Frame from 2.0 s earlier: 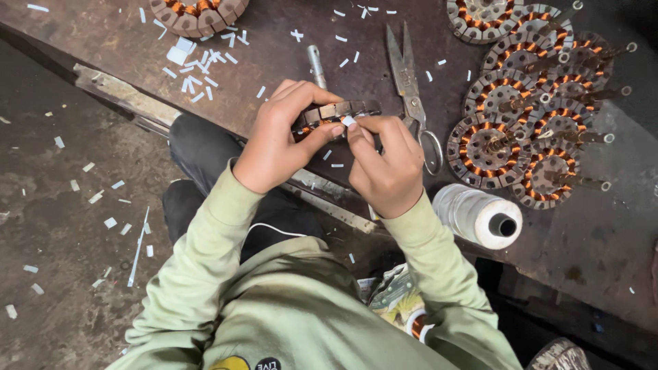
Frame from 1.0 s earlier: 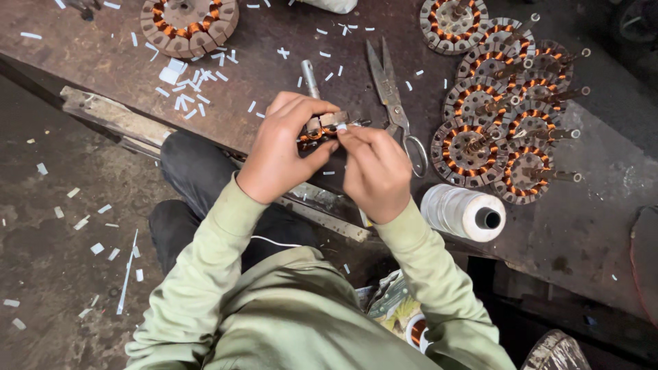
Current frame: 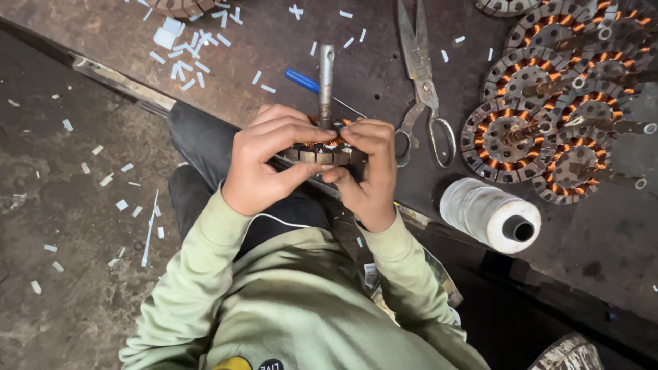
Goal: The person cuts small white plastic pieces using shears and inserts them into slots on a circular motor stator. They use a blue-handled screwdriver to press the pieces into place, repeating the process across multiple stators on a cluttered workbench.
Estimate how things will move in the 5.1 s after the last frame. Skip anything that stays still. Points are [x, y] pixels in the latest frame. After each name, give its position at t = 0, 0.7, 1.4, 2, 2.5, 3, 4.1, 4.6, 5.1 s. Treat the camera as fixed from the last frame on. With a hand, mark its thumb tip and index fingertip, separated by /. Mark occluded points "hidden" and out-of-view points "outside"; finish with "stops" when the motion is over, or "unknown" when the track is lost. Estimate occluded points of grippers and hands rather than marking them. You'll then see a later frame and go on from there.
copper-wound motor stator with shaft: [324, 152] [323, 151] [299, 134] [322, 164] [327, 153] [307, 141] [314, 127] [311, 125] [314, 133]
blue-handled screwdriver: [317, 88] [317, 88] [317, 88] [317, 88] [317, 88] [364, 78] [384, 161] [348, 167] [374, 188]
left hand: [322, 167]/[322, 134] [317, 161]/[320, 136] [294, 142]/[288, 112] [322, 181]/[315, 153] [331, 170]/[311, 130] [324, 159]/[307, 112] [332, 137]/[316, 111] stops
right hand: [318, 178]/[348, 132] [313, 163]/[347, 129] [287, 148]/[318, 115] [319, 197]/[349, 145] [370, 168]/[372, 112] [379, 105]/[383, 105] [368, 119]/[388, 100] [338, 121]/[357, 113] [359, 126]/[387, 125]

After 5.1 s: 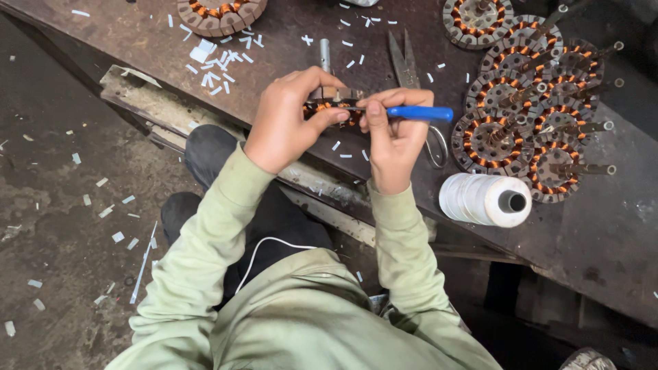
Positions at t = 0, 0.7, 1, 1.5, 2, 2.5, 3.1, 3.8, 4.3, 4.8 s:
copper-wound motor stator with shaft: [332, 107] [329, 102] [303, 108] [328, 94] [314, 85] [319, 84] [325, 71] [321, 88] [323, 99] [317, 87]
blue-handled screwdriver: [394, 111] [394, 85] [295, 94] [385, 103] [375, 82] stops
small white plastic piece: hidden hidden hidden hidden hidden hidden [305, 106] [354, 74] [348, 95] [332, 91]
left hand: [345, 113]/[334, 87] [341, 114]/[326, 88] [326, 101]/[325, 79] [335, 92]/[321, 73] [204, 41]/[192, 33] [194, 49]/[190, 45] [290, 113]/[297, 109] [323, 62]/[316, 66] [324, 104]/[324, 83] [325, 101]/[321, 82]
right hand: [370, 99]/[394, 97] [375, 82]/[401, 63] [324, 114]/[313, 84] [383, 106]/[390, 89] [332, 47]/[331, 33] [340, 57]/[348, 35] [307, 131]/[302, 117] [362, 79]/[363, 72] [361, 102]/[361, 97] [346, 104]/[340, 92]

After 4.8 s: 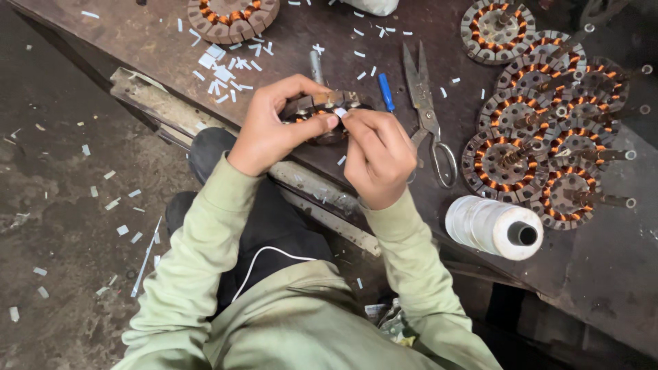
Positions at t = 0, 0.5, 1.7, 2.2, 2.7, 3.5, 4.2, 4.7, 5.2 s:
copper-wound motor stator with shaft: [324, 111] [322, 110] [338, 145] [342, 113] [334, 116] [328, 115] [341, 120] [341, 117] [354, 120]
blue-handled screwdriver: [390, 105] [390, 105] [390, 105] [428, 83] [430, 79] [407, 102] [402, 85] [403, 107] [476, 100]
left hand: [333, 120]/[329, 100] [343, 120]/[337, 100] [347, 166]/[331, 137] [354, 121]/[336, 92] [353, 121]/[335, 93] [347, 120]/[335, 93] [350, 122]/[343, 98] [360, 124]/[344, 104] [361, 127]/[340, 107]
right hand: [354, 125]/[348, 115] [364, 132]/[350, 118] [362, 149]/[368, 118] [416, 96]/[424, 97] [423, 74]/[438, 61] [391, 92]/[405, 87] [382, 76]/[397, 57] [380, 95]/[393, 88] [451, 91]/[465, 74]

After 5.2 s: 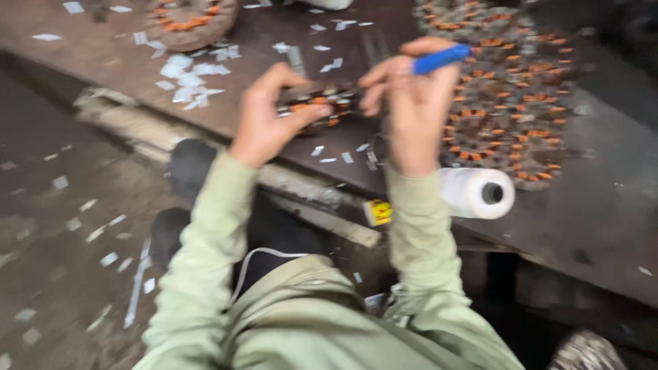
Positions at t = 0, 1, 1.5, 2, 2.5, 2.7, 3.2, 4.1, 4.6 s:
copper-wound motor stator with shaft: [319, 106] [299, 92] [301, 89] [278, 90] [276, 92] [287, 96] [266, 117] [294, 97] [304, 83]
blue-handled screwdriver: [419, 65] [351, 99] [335, 57] stops
small white plastic piece: hidden hidden hidden hidden hidden hidden [266, 72] [319, 85] [321, 103]
left hand: [327, 112]/[305, 96] [302, 74]/[289, 66] [170, 72]/[149, 58] [164, 63]/[160, 61] [167, 57]/[154, 58] [149, 51]/[151, 45] [263, 61]/[271, 53] [303, 104]/[300, 79] [313, 108]/[317, 83]
right hand: [401, 64]/[412, 47] [342, 104]/[347, 95] [317, 87]/[333, 61] [291, 108]/[296, 86] [283, 115]/[290, 85] [289, 112]/[299, 85] [277, 76]/[266, 63] [333, 92]/[332, 86] [339, 115]/[329, 105]

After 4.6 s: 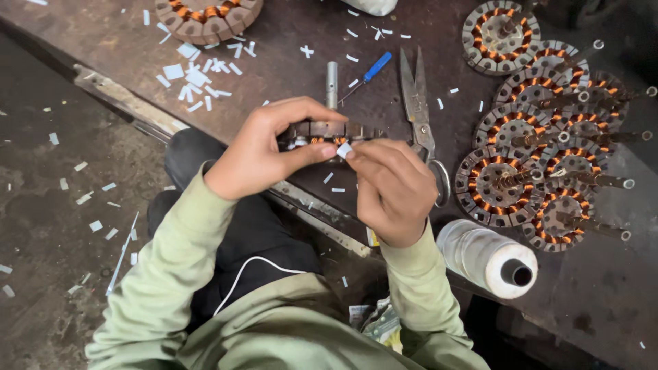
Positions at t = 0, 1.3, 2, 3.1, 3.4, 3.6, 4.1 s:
copper-wound motor stator with shaft: [329, 136] [340, 177] [342, 183] [336, 154] [326, 155] [330, 156] [325, 153]
blue-handled screwdriver: [367, 78] [367, 78] [367, 78] [424, 105] [400, 123] [390, 127] [391, 131]
left hand: [333, 151]/[343, 122] [341, 189]/[337, 160] [338, 192]/[322, 158] [352, 158]/[342, 124] [349, 156]/[340, 128] [357, 159]/[345, 131] [358, 160]/[346, 128]
right hand: [363, 165]/[354, 157] [334, 186]/[360, 153] [401, 102]/[376, 132] [390, 102]/[394, 92] [365, 125]/[375, 118] [361, 126]/[373, 121] [359, 135]/[391, 114]

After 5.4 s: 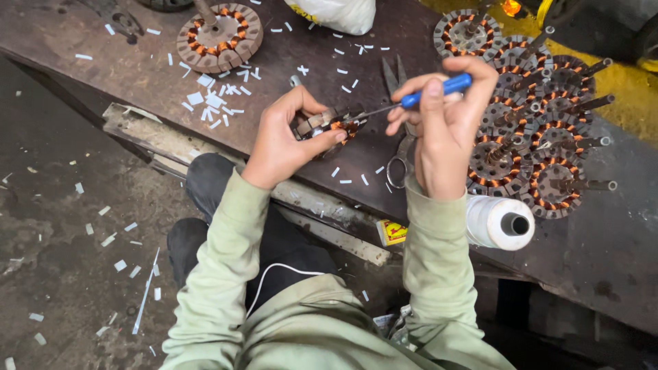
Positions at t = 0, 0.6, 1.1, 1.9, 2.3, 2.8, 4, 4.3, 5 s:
copper-wound motor stator with shaft: [330, 126] [356, 122] [322, 138] [329, 125] [309, 137] [303, 143] [303, 142] [305, 138] [305, 137]
blue-handled screwdriver: [405, 102] [410, 115] [413, 123] [377, 141] [362, 148] [394, 126] [358, 154] [362, 144] [364, 142]
left hand: [340, 135]/[319, 118] [325, 132]/[316, 123] [319, 149]/[313, 124] [332, 115]/[327, 94] [298, 140]/[294, 117] [287, 147]/[288, 123] [290, 146]/[291, 119] [289, 139]/[289, 116] [289, 138]/[289, 113]
right hand: [437, 83]/[448, 72] [307, 155]/[290, 127] [421, 122]/[438, 111] [354, 112]/[356, 89] [363, 136]/[385, 122] [392, 121]/[394, 124] [371, 155]/[370, 155] [374, 143]/[375, 144] [373, 145]/[375, 142]

